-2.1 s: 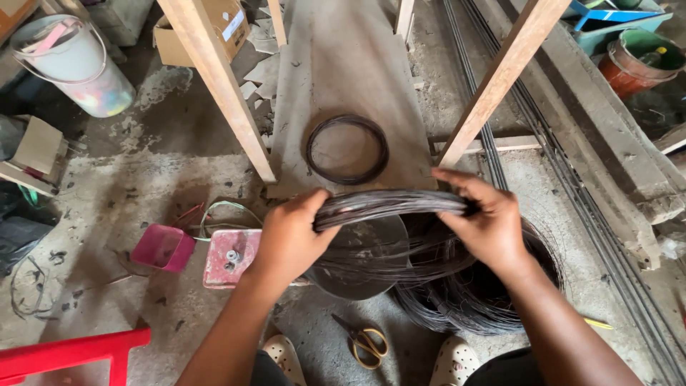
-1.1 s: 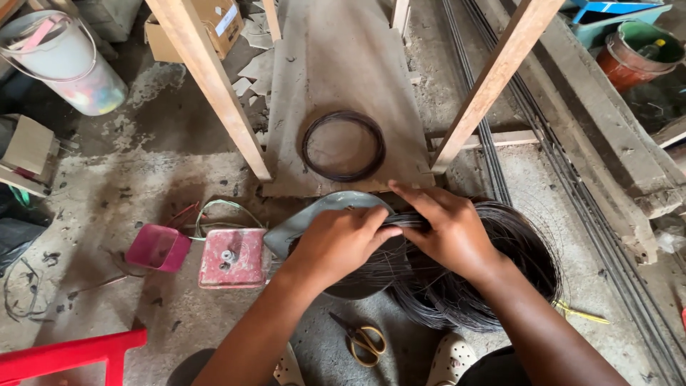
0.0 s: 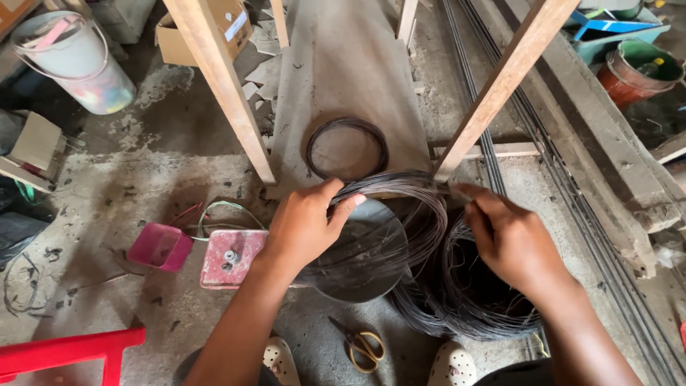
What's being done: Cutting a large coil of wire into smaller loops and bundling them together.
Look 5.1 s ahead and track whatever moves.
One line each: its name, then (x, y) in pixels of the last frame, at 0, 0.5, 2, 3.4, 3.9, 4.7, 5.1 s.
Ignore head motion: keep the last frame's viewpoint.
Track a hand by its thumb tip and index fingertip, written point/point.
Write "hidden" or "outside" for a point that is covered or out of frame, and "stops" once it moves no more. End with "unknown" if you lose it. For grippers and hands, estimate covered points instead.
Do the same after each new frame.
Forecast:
medium coil of dark wire: (367, 227) (359, 224) (364, 271) (349, 242) (344, 242) (348, 231) (363, 230)
left hand: (359, 200)/(338, 196) (362, 205)/(331, 191) (395, 259)/(371, 264) (374, 234)/(349, 232) (376, 229)/(351, 221) (354, 209)/(337, 180) (356, 206)/(348, 200)
right hand: (469, 215)/(458, 191) (471, 212)/(468, 202) (394, 174)/(398, 194) (378, 249)/(371, 200) (384, 239)/(374, 213) (407, 238)/(408, 238) (366, 243)/(360, 193)

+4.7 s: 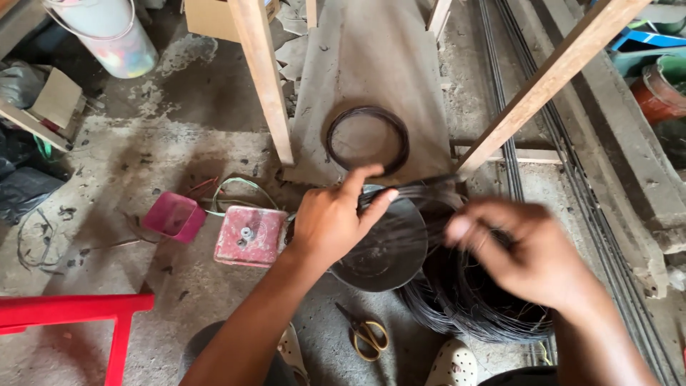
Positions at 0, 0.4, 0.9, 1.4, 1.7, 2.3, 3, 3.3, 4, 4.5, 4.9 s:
medium coil of dark wire: (381, 220) (395, 220) (403, 222) (376, 213) (375, 244) (387, 250) (392, 228) (390, 231) (384, 230) (380, 238) (391, 232)
left hand: (390, 198)/(374, 167) (393, 195)/(384, 188) (391, 194)/(386, 184) (374, 186)/(370, 177) (408, 229)/(397, 225) (412, 246)/(420, 235) (382, 199)/(391, 171) (376, 193)/(382, 178) (392, 209)/(398, 197) (396, 232)/(407, 222) (387, 211)/(394, 198)
right hand: (451, 232)/(450, 232) (393, 234)/(393, 183) (386, 214)/(376, 219) (423, 232)/(415, 221) (470, 216)/(466, 206) (426, 229)/(419, 232) (396, 223)/(400, 183) (393, 217)/(390, 203) (449, 199)/(447, 194) (438, 222)/(431, 221) (427, 221)/(437, 196)

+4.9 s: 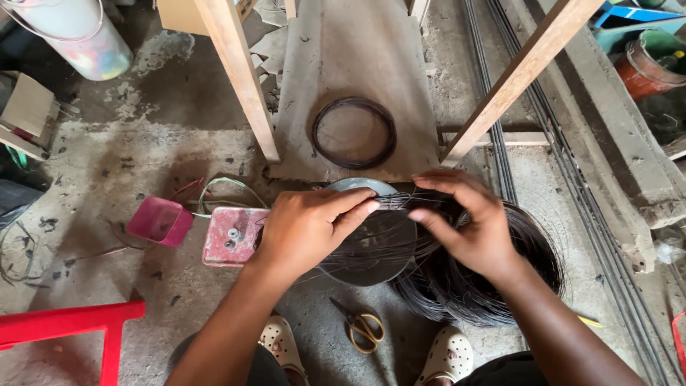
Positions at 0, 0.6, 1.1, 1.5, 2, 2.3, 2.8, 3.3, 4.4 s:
medium coil of dark wire: (375, 227) (377, 225) (380, 217) (378, 209) (392, 214) (398, 215) (414, 176) (417, 168) (391, 206)
left hand: (369, 205)/(376, 192) (375, 208)/(380, 197) (385, 211)/(394, 199) (363, 188)/(359, 176) (349, 186)/(340, 185) (351, 193)/(335, 180) (321, 176)/(229, 105) (322, 174)/(321, 171) (294, 151)/(305, 185)
right hand: (412, 214)/(421, 187) (410, 216)/(417, 197) (420, 217)/(428, 197) (491, 187)/(486, 137) (453, 196)/(457, 173) (465, 189)/(481, 184) (497, 166)/(518, 174) (509, 154)/(528, 171) (458, 161)/(461, 171)

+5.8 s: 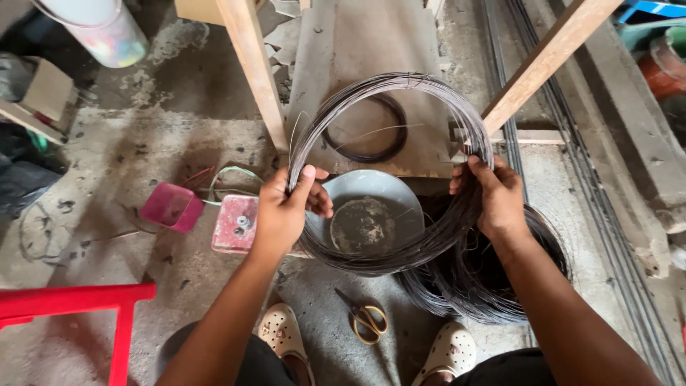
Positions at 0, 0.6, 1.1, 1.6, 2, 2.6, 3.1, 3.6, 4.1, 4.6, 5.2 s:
medium coil of dark wire: (391, 174) (382, 182) (357, 167) (361, 175) (365, 177) (371, 188) (375, 176) (435, 200) (433, 190) (327, 168) (368, 187)
yellow-handled scissors: (363, 317) (363, 317) (363, 317) (363, 317) (358, 319) (354, 320) (336, 341) (338, 357) (317, 351) (201, 261) (332, 260)
left hand: (308, 169)/(325, 175) (294, 189)/(311, 197) (286, 201)/(301, 206) (286, 209)/(299, 203) (295, 211)/(304, 215) (312, 213)/(309, 214) (338, 215)/(335, 212) (403, 206)/(395, 192) (362, 217)/(360, 212) (307, 215)/(304, 223) (321, 217)/(322, 224)
right hand: (469, 160)/(463, 159) (450, 181)/(448, 158) (423, 285)/(430, 289) (367, 339)/(384, 327) (370, 336)/(375, 314) (371, 336)/(366, 314) (346, 335)/(358, 347) (357, 337)/(366, 342) (378, 366)/(366, 355) (393, 349)/(385, 315) (393, 290)/(371, 255)

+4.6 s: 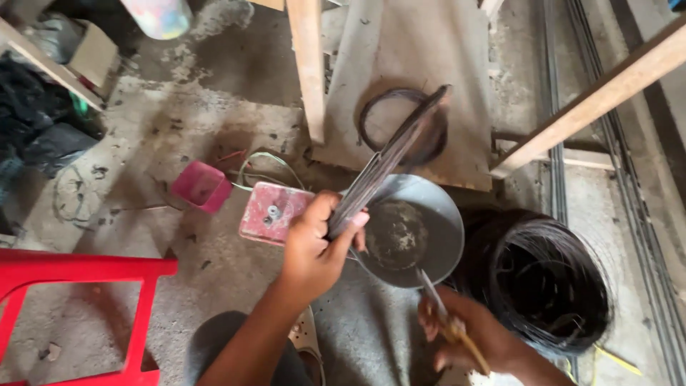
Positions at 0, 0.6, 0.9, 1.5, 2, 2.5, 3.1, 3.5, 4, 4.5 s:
medium coil of dark wire: (388, 166) (430, 192) (431, 189) (439, 206) (444, 225) (430, 236) (402, 227) stops
yellow-handled scissors: (450, 322) (489, 298) (492, 293) (491, 298) (508, 307) (497, 298) (452, 263) (438, 244) (440, 243) (444, 240)
left hand: (361, 214)/(355, 222) (376, 218)/(374, 225) (392, 228)/(385, 235) (402, 236)/(400, 237) (414, 248)/(411, 251) (415, 250)/(415, 255) (389, 207)/(387, 222) stops
right hand: (431, 364)/(422, 326) (452, 307)/(418, 263) (435, 305)/(411, 269) (434, 310)/(421, 277) (439, 316)/(425, 267) (445, 303)/(405, 259) (415, 256)/(394, 265) (399, 246)/(380, 242) (399, 237)/(386, 246) (405, 236)/(393, 247)

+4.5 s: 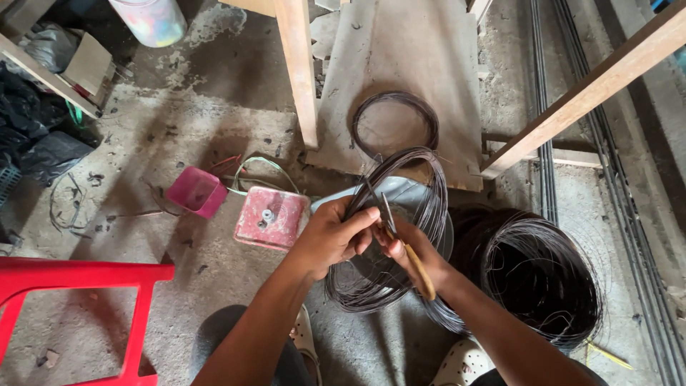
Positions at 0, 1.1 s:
right hand: (391, 239)/(380, 250) (409, 218)/(365, 248)

